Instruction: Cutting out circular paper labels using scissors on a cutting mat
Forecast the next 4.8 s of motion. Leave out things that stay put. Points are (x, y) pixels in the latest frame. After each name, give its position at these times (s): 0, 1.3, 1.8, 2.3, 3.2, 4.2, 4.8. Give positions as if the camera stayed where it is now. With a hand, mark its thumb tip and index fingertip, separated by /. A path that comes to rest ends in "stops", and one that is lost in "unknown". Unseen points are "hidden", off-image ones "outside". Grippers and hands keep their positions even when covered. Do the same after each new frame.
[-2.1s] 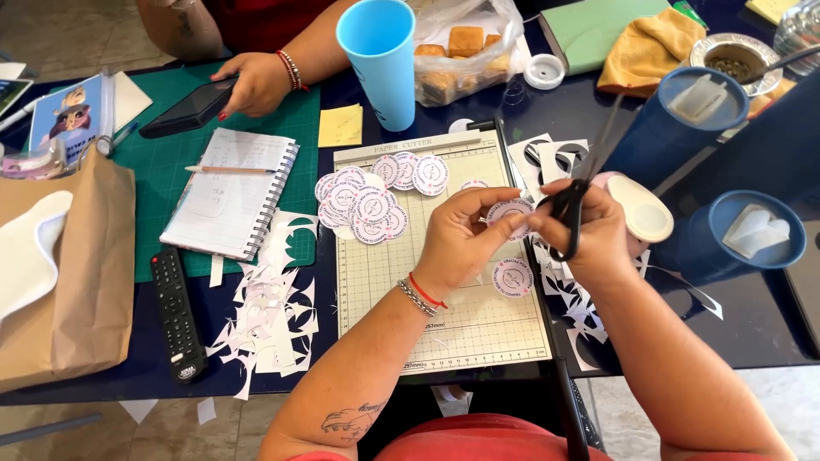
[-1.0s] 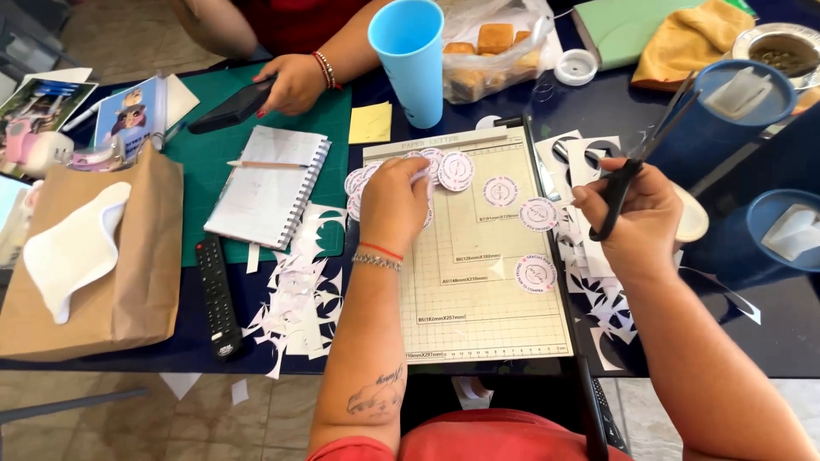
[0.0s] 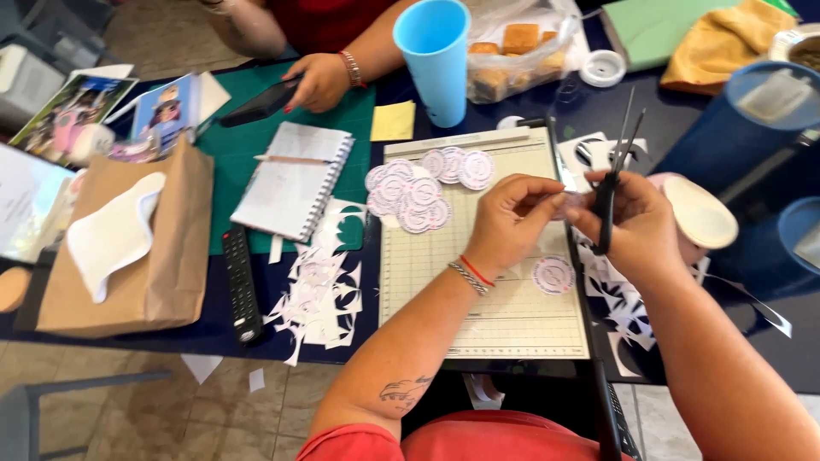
black-handled scissors: (609, 186) (641, 186) (628, 185) (581, 209) stops
round printed paper label: (573, 204) (578, 197) (562, 193) (545, 192) stops
left hand: (561, 200)/(561, 191) (567, 213)/(570, 203) (549, 194)/(549, 195) (536, 185)/(537, 186) stops
right hand: (571, 214)/(590, 179) (591, 203)/(613, 179) (583, 210)/(594, 181) (564, 247)/(564, 224) (563, 254)/(566, 220) stops

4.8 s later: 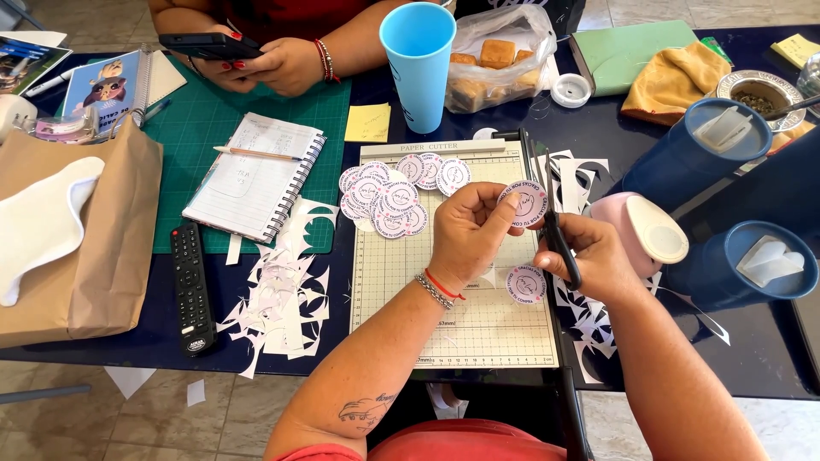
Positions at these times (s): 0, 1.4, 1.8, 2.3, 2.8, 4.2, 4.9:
black-handled scissors: (552, 220) (549, 219) (546, 218) (556, 218) (601, 202) (620, 194) (577, 205)
round printed paper label: (523, 204) (520, 202) (517, 201) (519, 201) (545, 220) hidden hidden
round printed paper label: (525, 284) (525, 284) (525, 284) (525, 284) (525, 284) (526, 286) (524, 250)
left hand: (515, 198)/(516, 198) (512, 196)/(513, 196) (509, 195)/(511, 194) (507, 195)/(513, 191) (529, 214)/(530, 199) (529, 296)/(522, 263) (531, 238)/(532, 221)
right hand: (530, 264)/(533, 230) (530, 260)/(534, 229) (529, 261)/(534, 232) (532, 257)/(539, 224) (548, 228)/(567, 201) (572, 206)/(589, 189) (538, 234)/(551, 206)

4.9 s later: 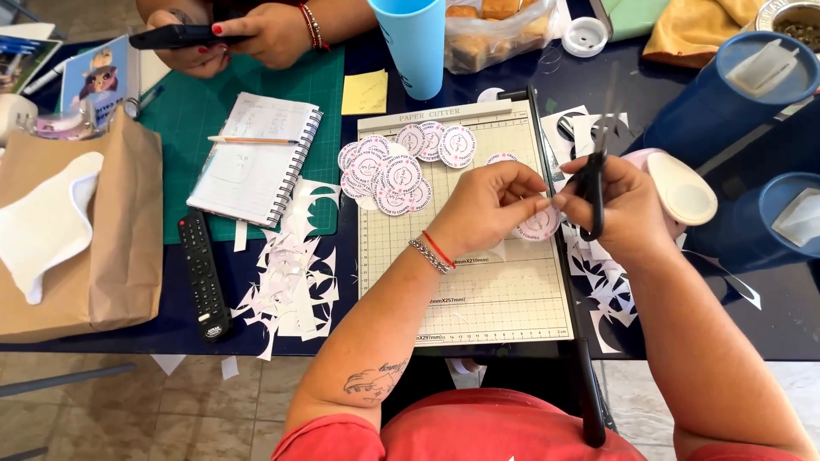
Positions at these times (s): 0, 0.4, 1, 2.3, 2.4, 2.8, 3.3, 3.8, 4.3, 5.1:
black-handled scissors: (594, 166) (599, 168) (589, 169) (570, 190) (582, 177) (558, 196) (557, 194) stops
round printed paper label: (537, 220) (544, 206) (528, 171) (532, 206) (528, 202) (520, 184) stops
left hand: (544, 206)/(544, 187) (517, 165)/(530, 161) (532, 176)/(530, 146) (536, 201)/(536, 193) (533, 196)/(531, 187) (520, 173)/(517, 166) stops
right hand: (551, 201)/(566, 170) (554, 204)/(567, 174) (561, 205)/(557, 172) (559, 225)/(545, 196) (573, 219)/(550, 188) (546, 246)/(542, 215) (540, 243)/(543, 204) (536, 241)/(545, 211) (536, 236)/(546, 217) (534, 238)/(540, 207)

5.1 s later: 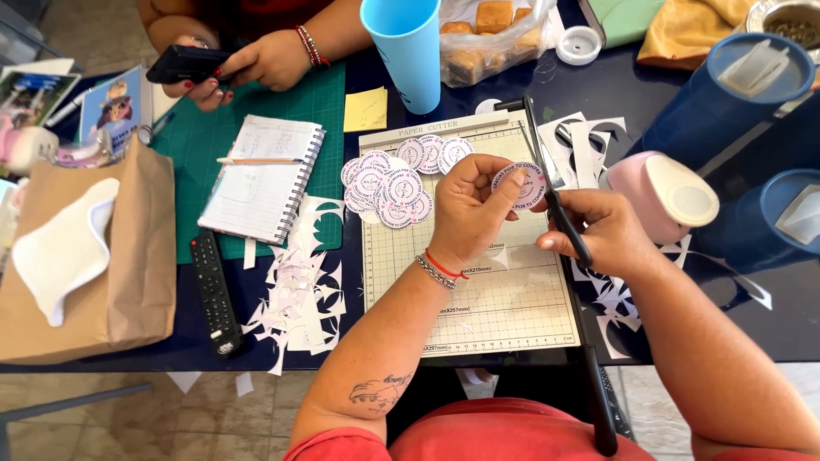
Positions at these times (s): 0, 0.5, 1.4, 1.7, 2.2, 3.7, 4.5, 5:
left hand: (518, 175)/(513, 171) (516, 176)/(510, 171) (513, 172)/(507, 160) (513, 170)/(504, 151) (533, 179)/(523, 166) stops

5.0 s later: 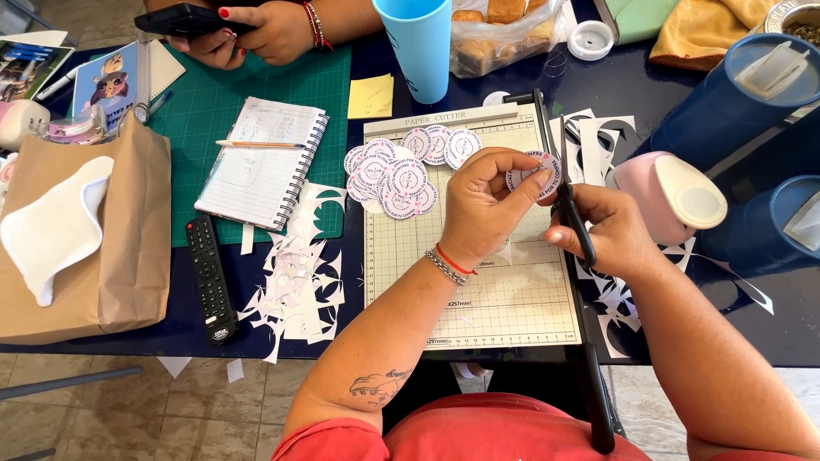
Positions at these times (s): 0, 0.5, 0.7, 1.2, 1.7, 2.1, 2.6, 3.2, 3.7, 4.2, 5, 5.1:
black-handled scissors: (565, 193) (563, 193) (563, 193) (562, 194) (560, 194) (561, 193) (561, 193) (559, 195) (556, 196) (608, 177) (626, 164) (620, 167)
round printed paper label: (534, 175) (531, 175) (531, 174) (529, 173) (526, 172) (529, 179) (528, 180) (523, 178) (520, 178) (542, 195) stops
left hand: (543, 172)/(532, 162) (543, 172)/(533, 159) (543, 172)/(533, 159) (539, 173)/(532, 158) (539, 174)/(531, 156) (543, 179)/(540, 160) (541, 180)/(539, 161) (539, 180)/(539, 161) (534, 178)/(535, 160) (555, 192)/(554, 167) (552, 183)/(559, 165) (550, 182)/(560, 167)
right hand: (542, 236)/(547, 210) (542, 234)/(546, 206) (543, 234)/(549, 205) (544, 234)/(550, 207) (544, 237)/(551, 210) (543, 235)/(549, 207) (544, 236)/(550, 210) (543, 237)/(550, 212) (543, 237)/(549, 214) (556, 209)/(575, 173) (570, 191)/(589, 161) (564, 199)/(585, 163)

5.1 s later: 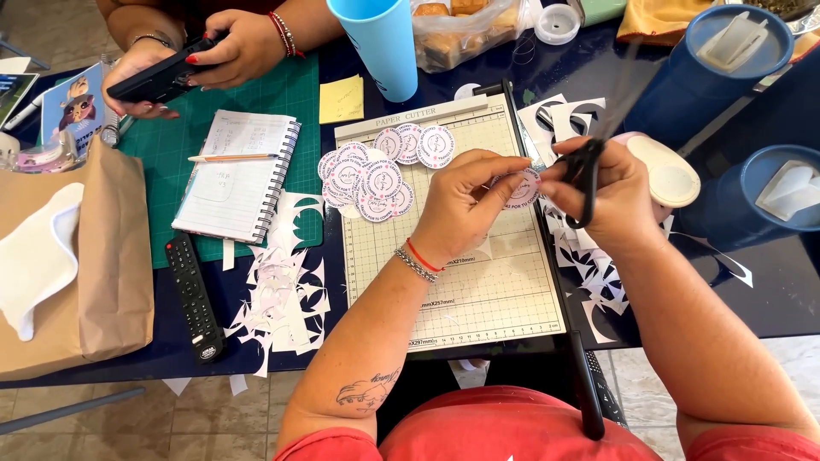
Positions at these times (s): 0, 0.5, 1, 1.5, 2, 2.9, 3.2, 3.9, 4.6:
black-handled scissors: (588, 154) (595, 145) (587, 143) (533, 169) (537, 161) (554, 152) (547, 145) (572, 138) (610, 130)
round printed paper label: (516, 187) (367, 119) hidden hidden hidden hidden hidden hidden hidden
round printed paper label: hidden (489, 181) (489, 181) (489, 181) (489, 181) (489, 181) (502, 196) (505, 194) (545, 162)
left hand: (518, 175)/(527, 159) (353, 113)/(345, 101) (476, 197)/(474, 165) (510, 253)/(515, 208) (495, 240)/(504, 206) (508, 231)/(492, 202) (516, 239)/(500, 210) (501, 207)/(494, 174) (528, 216)/(524, 224)
right hand: (536, 190)/(554, 151) (550, 170)/(567, 143) (546, 169)/(565, 141) (519, 194)/(527, 157) (520, 184)/(532, 151) (530, 183)/(526, 156) (525, 176)/(536, 142) (537, 166)/(554, 133) (554, 163)/(573, 134)

